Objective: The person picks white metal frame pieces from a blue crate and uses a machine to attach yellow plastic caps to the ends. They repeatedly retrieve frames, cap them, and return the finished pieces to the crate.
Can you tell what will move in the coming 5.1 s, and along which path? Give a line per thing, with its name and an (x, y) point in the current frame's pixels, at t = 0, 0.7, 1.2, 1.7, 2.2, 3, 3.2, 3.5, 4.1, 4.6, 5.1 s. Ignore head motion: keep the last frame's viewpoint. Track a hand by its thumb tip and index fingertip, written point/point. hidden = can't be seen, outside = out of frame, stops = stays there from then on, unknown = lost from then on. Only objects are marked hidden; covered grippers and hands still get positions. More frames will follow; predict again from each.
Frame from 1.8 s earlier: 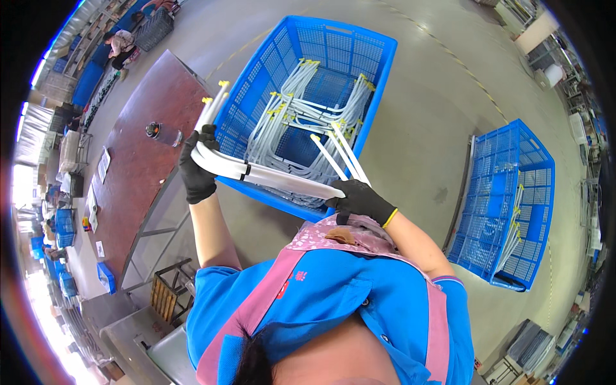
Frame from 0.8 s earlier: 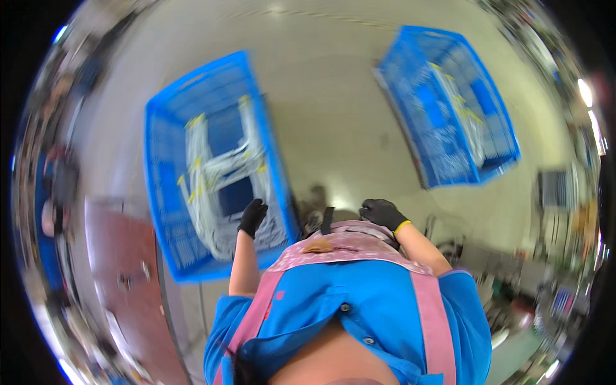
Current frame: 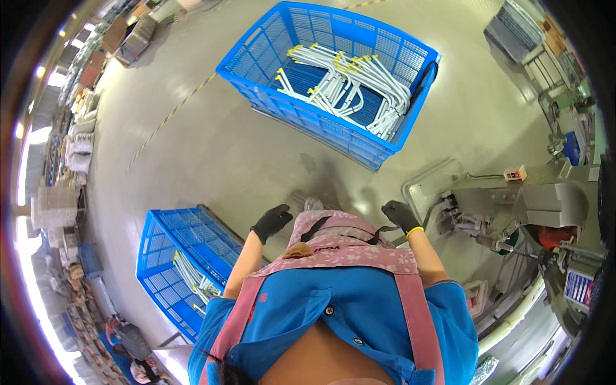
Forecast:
bundle of white U-shaped metal frames with yellow caps: hidden (379, 111) (383, 124) (375, 98) (379, 56) (417, 258) (396, 308) (420, 298) (457, 258) (472, 251) (459, 264)
left hand: (288, 217)/(287, 209) (360, 128)/(358, 126) (380, 149)/(372, 134) (358, 122)/(359, 120) (370, 23)/(373, 19) (349, 257)/(378, 257) (345, 285)/(367, 285) (374, 251)/(387, 253) (426, 219)/(417, 229) (440, 248)/(438, 248) (425, 258)/(426, 251)
right hand: (382, 209)/(386, 210) (398, 155)/(407, 162) (394, 161)/(406, 167) (391, 156)/(400, 161) (384, 145)/(389, 150) (414, 293)/(415, 266) (406, 341)/(419, 316) (431, 340)/(438, 321) (478, 277)/(475, 255) (421, 257)/(415, 249) (505, 275)/(515, 276)

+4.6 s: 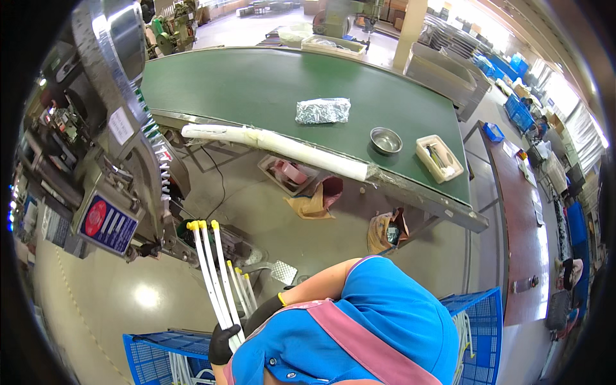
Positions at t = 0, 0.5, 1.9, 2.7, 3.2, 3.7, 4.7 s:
bundle of white U-shaped metal frames with yellow caps: (219, 284) (239, 279) (223, 300) (229, 301) (232, 305) (233, 305) (237, 309)
left hand: (236, 326)/(239, 319) (256, 318)/(253, 314) (265, 340)/(252, 331) (263, 338)/(260, 331) (261, 342)/(262, 332) (262, 344)/(262, 333) (268, 347)/(277, 347)
right hand: (252, 345)/(252, 345) (209, 236)/(203, 220) (182, 251)/(182, 246) (173, 257)/(166, 252) (181, 255)/(183, 256) stops

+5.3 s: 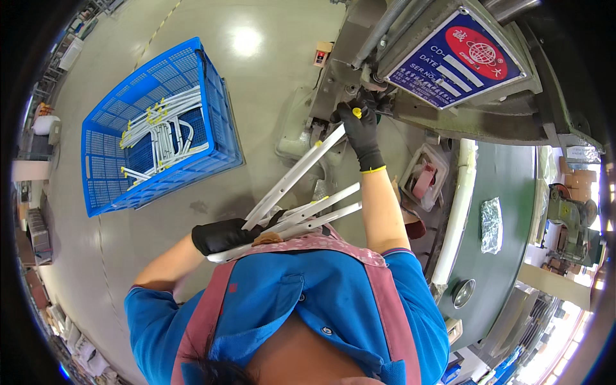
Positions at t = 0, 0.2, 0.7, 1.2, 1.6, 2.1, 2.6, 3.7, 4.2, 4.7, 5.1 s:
left hand: (256, 235)/(259, 241) (261, 235)/(267, 240) (263, 240)/(268, 248) (257, 237)/(265, 237) (248, 240)/(257, 235) (249, 271)/(253, 248) (254, 254)/(259, 251) (256, 257)/(267, 250) (261, 251)/(272, 234) (259, 234)/(266, 223) (255, 228)/(263, 219)
right hand: (342, 107)/(339, 109) (342, 108)/(338, 107) (341, 104)/(336, 104) (337, 118)/(330, 119) (333, 118)/(327, 122) (332, 107)/(333, 109) (333, 103)/(334, 106) (332, 110)/(338, 119) (353, 139)/(352, 132) (359, 145)/(363, 137) (356, 133)/(353, 128)

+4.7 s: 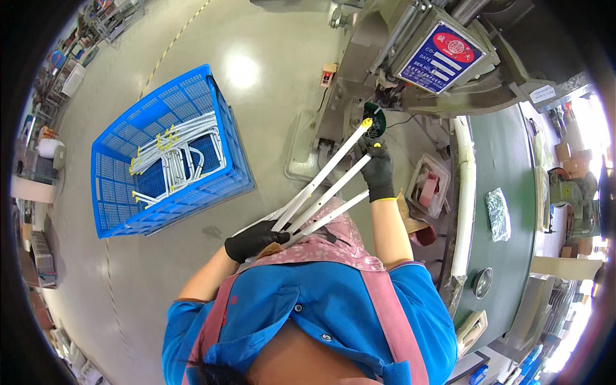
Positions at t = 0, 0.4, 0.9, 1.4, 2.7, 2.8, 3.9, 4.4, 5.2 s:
bundle of white U-shaped metal frames with yellow caps: (320, 193) (320, 188) (324, 183) (319, 176) (305, 174) (305, 173) (329, 190) stops
left hand: (289, 237)/(293, 229) (285, 230)/(290, 225) (291, 234)/(294, 231) (291, 225)/(298, 227) (282, 222)/(281, 230) (282, 223)/(280, 229) (315, 249)/(319, 248) (313, 246)/(310, 243) (309, 250)/(310, 255)
right hand: (371, 150)/(374, 143) (368, 140)/(363, 136) (372, 130)/(371, 127) (370, 112)/(370, 106) (356, 114)/(354, 107) (357, 113)/(355, 105) (347, 113)/(346, 113) (343, 115)/(344, 106) (347, 117)/(346, 117)

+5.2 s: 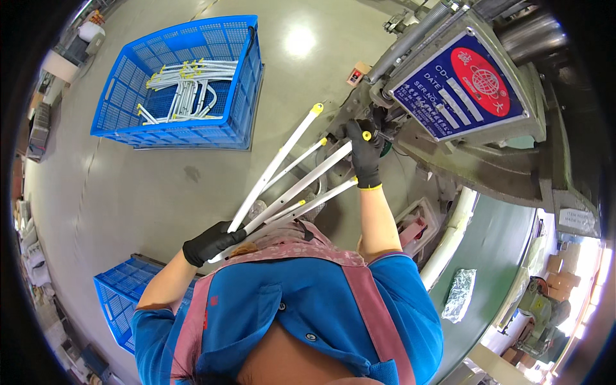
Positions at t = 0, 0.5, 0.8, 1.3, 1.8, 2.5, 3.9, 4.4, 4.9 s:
bundle of white U-shaped metal frames with yellow caps: (289, 188) (283, 197) (281, 195) (283, 183) (283, 175) (270, 172) (269, 168) (233, 148) (260, 162)
left hand: (245, 234)/(247, 239) (250, 241)/(253, 239) (244, 248)/(250, 230) (229, 231)/(242, 219) (228, 222)/(240, 213) (221, 219)/(232, 215) (216, 217)/(225, 206) (214, 193)/(230, 166) (217, 162)/(260, 107)
right hand: (347, 122)/(346, 123) (340, 125)/(339, 130) (349, 135)/(347, 130) (358, 153)/(358, 150) (357, 153)/(359, 150) (371, 136)/(380, 128) (347, 172)/(346, 168) (336, 200)/(328, 203) (288, 237)/(266, 218)

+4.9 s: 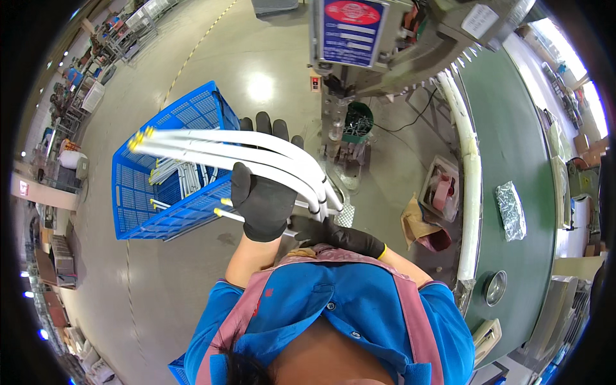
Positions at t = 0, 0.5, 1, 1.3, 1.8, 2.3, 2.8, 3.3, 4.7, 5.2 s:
bundle of white U-shaped metal frames with yellow caps: (269, 166) (321, 172) (341, 178) (360, 179) (335, 196) (316, 197) (316, 195) (313, 198) (310, 198) (317, 197)
left hand: (235, 166)/(249, 121) (237, 208)/(263, 166) (308, 252)/(311, 243) (339, 228)/(341, 212) (306, 245)/(312, 234) (298, 251)/(299, 238) (298, 245)/(300, 237) (294, 242)/(295, 236) (292, 246)/(294, 238) (303, 251)/(304, 242)
right hand: (324, 223)/(299, 219) (419, 150)/(392, 138) (339, 164)/(322, 165) (310, 250)/(299, 245) (376, 150)/(370, 141) (341, 115)/(341, 105) (334, 118)/(329, 112) (331, 115)/(325, 108) (343, 128)/(339, 121) (357, 116)/(351, 110)

